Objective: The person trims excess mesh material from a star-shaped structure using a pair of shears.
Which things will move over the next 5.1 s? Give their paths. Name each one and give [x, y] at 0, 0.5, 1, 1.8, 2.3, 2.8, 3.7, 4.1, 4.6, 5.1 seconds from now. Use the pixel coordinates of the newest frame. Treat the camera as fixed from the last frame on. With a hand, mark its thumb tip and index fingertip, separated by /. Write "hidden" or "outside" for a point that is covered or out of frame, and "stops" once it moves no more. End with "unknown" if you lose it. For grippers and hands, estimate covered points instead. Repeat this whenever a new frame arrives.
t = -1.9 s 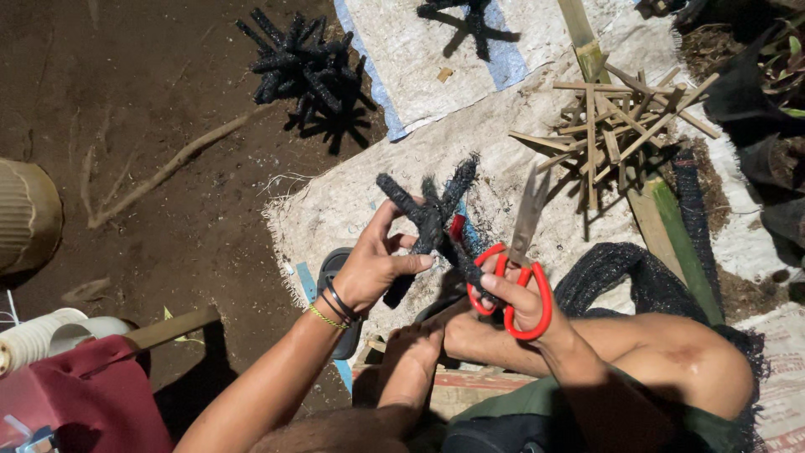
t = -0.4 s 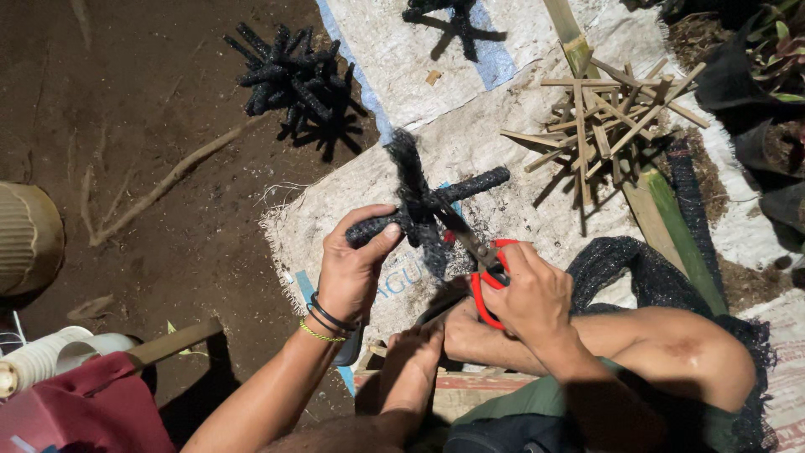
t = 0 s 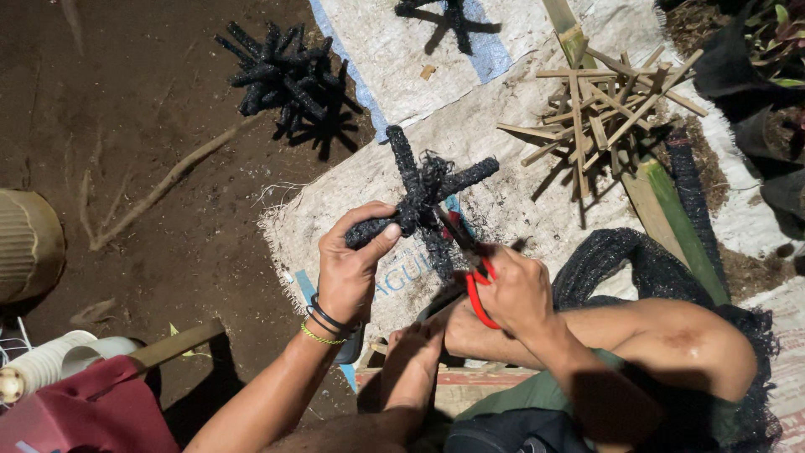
black mesh-wrapped star frame: [418, 208] [399, 205] [375, 238] [384, 243] [386, 239] [385, 234] [390, 248] [386, 249] [370, 241] [362, 236]
red-handled shears: [469, 250] [519, 256] [490, 261] [467, 276] [460, 281] [459, 279] [476, 264] [468, 265] [476, 265] [462, 297]
left hand: [398, 233]/[391, 214] [363, 230]/[363, 205] [354, 205]/[369, 191] [378, 210]/[384, 188] [376, 208]/[382, 187] [371, 205]/[373, 183] [373, 214]/[373, 178] [378, 215]/[380, 174] [356, 212]/[374, 180] [329, 216]/[336, 161]
right hand: [475, 268]/[482, 253] [486, 260]/[507, 234] [466, 283]/[503, 244] [444, 308]/[483, 275] [446, 311]/[468, 282] [451, 297]/[474, 279] [467, 281]/[492, 254] [460, 289]/[486, 266] [457, 289]/[486, 267] [449, 328]/[465, 300]

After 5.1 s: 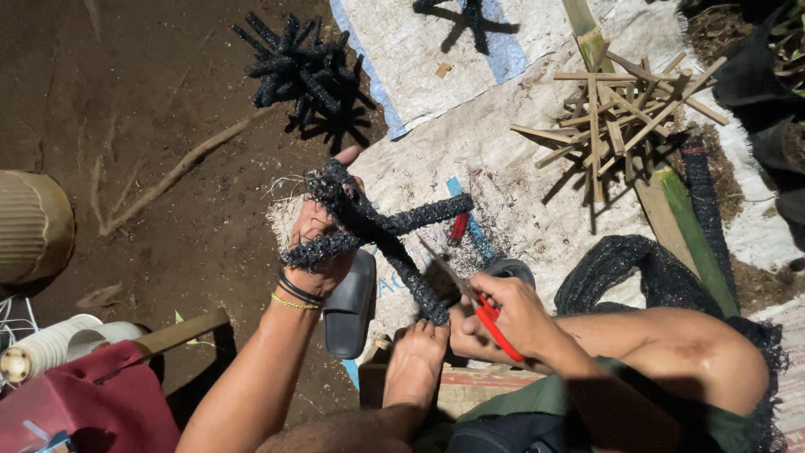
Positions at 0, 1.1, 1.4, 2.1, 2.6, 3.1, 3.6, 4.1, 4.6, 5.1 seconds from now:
black mesh-wrapped star frame: [372, 229] [373, 227] [373, 230] [382, 231] [380, 226] [385, 232] stops
left hand: [341, 207]/[349, 153] [343, 188]/[343, 144] [342, 187]/[357, 154] [358, 203]/[370, 165] [352, 193]/[364, 166] [361, 201]/[370, 171] [371, 201]/[375, 167] [356, 200]/[367, 181] stops
right hand: [456, 326]/[473, 298] [450, 328]/[464, 319] [456, 322]/[476, 284] [459, 315]/[467, 307] [466, 311]/[471, 307] [454, 328]/[468, 309] [456, 309]/[467, 295] [470, 317]/[465, 292] [459, 317]/[470, 306] [461, 320]/[473, 304]

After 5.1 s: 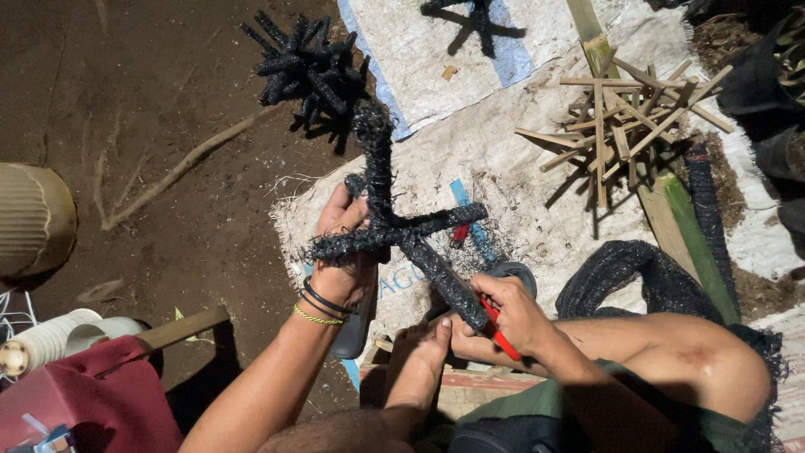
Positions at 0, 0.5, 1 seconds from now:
red-handled shears: [479, 306] [479, 303] [480, 281]
right hand: [464, 322]/[475, 306] [459, 319]/[477, 301] [467, 297]/[468, 297]

